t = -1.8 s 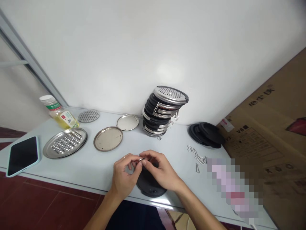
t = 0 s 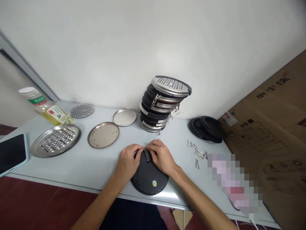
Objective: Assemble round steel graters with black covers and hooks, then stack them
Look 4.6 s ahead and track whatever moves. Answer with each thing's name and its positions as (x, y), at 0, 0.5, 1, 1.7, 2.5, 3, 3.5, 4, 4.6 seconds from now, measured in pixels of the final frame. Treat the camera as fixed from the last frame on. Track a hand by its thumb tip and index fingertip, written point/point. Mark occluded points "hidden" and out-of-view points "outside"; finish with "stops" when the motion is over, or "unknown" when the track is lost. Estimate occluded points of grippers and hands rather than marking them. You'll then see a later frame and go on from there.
round steel grater with black cover: (150, 172) (149, 171) (149, 171) (149, 171) (149, 170) (148, 170) (149, 170) (152, 186) (184, 133)
small metal hook: (145, 148) (145, 147) (145, 148) (146, 148) (148, 147) (148, 147) (151, 144) (147, 152) hidden
left hand: (140, 149)/(144, 150) (140, 149)/(143, 150) (141, 150)/(145, 150) (141, 149)/(145, 151) (143, 148)/(148, 148) (142, 149)/(148, 149) (140, 147)/(144, 144) (135, 177)/(138, 162) (134, 175)/(137, 166)
right hand: (150, 149)/(142, 150) (147, 145)/(146, 149) (147, 146)/(148, 149) (148, 146)/(149, 151) (151, 145)/(150, 149) (152, 144)/(152, 148) (157, 138)/(156, 141) (164, 207)/(154, 180) (190, 133)/(190, 136)

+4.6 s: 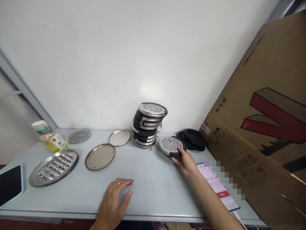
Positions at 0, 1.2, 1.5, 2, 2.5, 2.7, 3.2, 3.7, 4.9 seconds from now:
round steel grater with black cover: (171, 146) (167, 139) stops
round steel base plate: (100, 157) (100, 157) (100, 157) (100, 157) (100, 157) (100, 156) (130, 179) (141, 180) (141, 180)
small perforated steel disc: (80, 135) (80, 135) (80, 135) (80, 135) (80, 135) (80, 135) (80, 135) (80, 135) (108, 160)
left hand: (130, 191)/(133, 183) (132, 192)/(134, 187) (132, 193)/(134, 188) (132, 193)/(134, 189) (117, 174)/(118, 164) (108, 166)/(109, 160) (131, 198)/(137, 200) (102, 150)/(103, 148) (111, 167)/(110, 154)
right hand: (176, 146)/(177, 148) (172, 153)/(172, 148) (186, 159)/(183, 151) (166, 166)/(172, 157) (163, 174)/(165, 164) (163, 174)/(165, 164) (165, 174)/(164, 166) stops

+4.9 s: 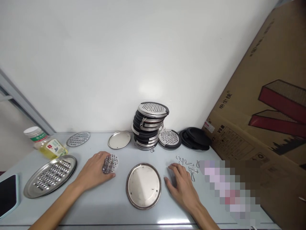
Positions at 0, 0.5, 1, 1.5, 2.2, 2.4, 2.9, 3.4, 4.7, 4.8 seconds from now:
small perforated steel disc: (109, 164) (112, 169) (122, 172) (148, 187) (148, 187) (148, 187) (145, 185) (145, 185) (149, 183) (149, 183)
left hand: (112, 172)/(110, 158) (116, 175)/(112, 156) (126, 180)/(122, 157) (148, 199)/(150, 170) (153, 196)/(150, 170) (151, 200)/(150, 170) (148, 197)/(148, 169) (150, 196)/(148, 168) (151, 195)/(151, 170) (152, 194)/(151, 169)
right hand: (169, 178)/(168, 169) (169, 178)/(168, 170) (169, 178)/(168, 170) (169, 178)/(168, 170) (169, 178)/(168, 170) (169, 178)/(168, 170) (169, 178)/(168, 170) (167, 181)/(165, 172) (160, 196)/(158, 190) (160, 196)/(158, 189)

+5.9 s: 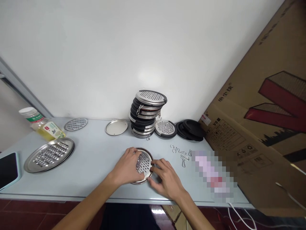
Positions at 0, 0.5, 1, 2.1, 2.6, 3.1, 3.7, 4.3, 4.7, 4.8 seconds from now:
left hand: (143, 174)/(144, 156) (144, 176)/(149, 156) (146, 176)/(150, 157) (146, 174)/(150, 156) (146, 176)/(150, 158) (147, 180)/(150, 162) (133, 172)/(134, 158) (125, 169)/(131, 155) (127, 173)/(133, 155) (128, 172)/(133, 155)
right hand: (150, 178)/(150, 172) (151, 177)/(150, 173) (151, 176)/(152, 175) (151, 183)/(150, 175) (148, 185)/(150, 177) (148, 181)/(151, 176) (149, 184)/(152, 167) (142, 184)/(141, 152) stops

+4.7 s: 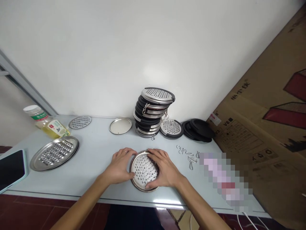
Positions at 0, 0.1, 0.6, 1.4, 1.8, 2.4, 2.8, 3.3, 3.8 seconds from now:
small perforated steel disc: (145, 170) (145, 171) (150, 172) (153, 177) (160, 175) (160, 175) (156, 175) (152, 176) (147, 173)
left hand: (132, 174)/(137, 156) (133, 173)/(137, 155) (135, 175)/(138, 155) (146, 175)/(143, 152) (156, 181)/(151, 155) (153, 182)/(152, 156) (151, 176)/(151, 158) (149, 175)/(148, 156) (110, 149)/(109, 147)
right hand: (148, 188)/(145, 154) (148, 187)/(145, 154) (147, 189)/(145, 153) (152, 163)/(148, 155) (152, 162)/(148, 156) (153, 161)/(148, 156) (154, 160)/(149, 158) (154, 159)/(149, 158) (158, 153)/(162, 162)

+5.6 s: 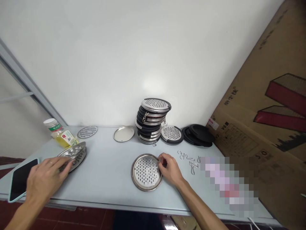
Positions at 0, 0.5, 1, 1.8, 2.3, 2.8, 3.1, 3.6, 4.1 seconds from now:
perforated steel grater lid: (68, 155) (127, 167) (148, 167) (145, 167) (145, 168) (145, 170) (147, 169) (148, 168) (152, 166)
left hand: (70, 160)/(69, 160) (117, 160)/(115, 160) (138, 157)/(137, 157) (136, 159)/(135, 159) (137, 160)/(136, 160) (140, 160)/(136, 159) (140, 162)/(138, 156) (139, 163)/(140, 156) (141, 164)/(144, 166)
right hand: (161, 163)/(158, 162) (160, 156)/(160, 161) (160, 160)/(161, 165) (157, 168)/(156, 159) (145, 185)/(151, 156) (145, 190)/(150, 157) (161, 162)/(157, 160) (164, 160)/(162, 164) (160, 166)/(158, 167)

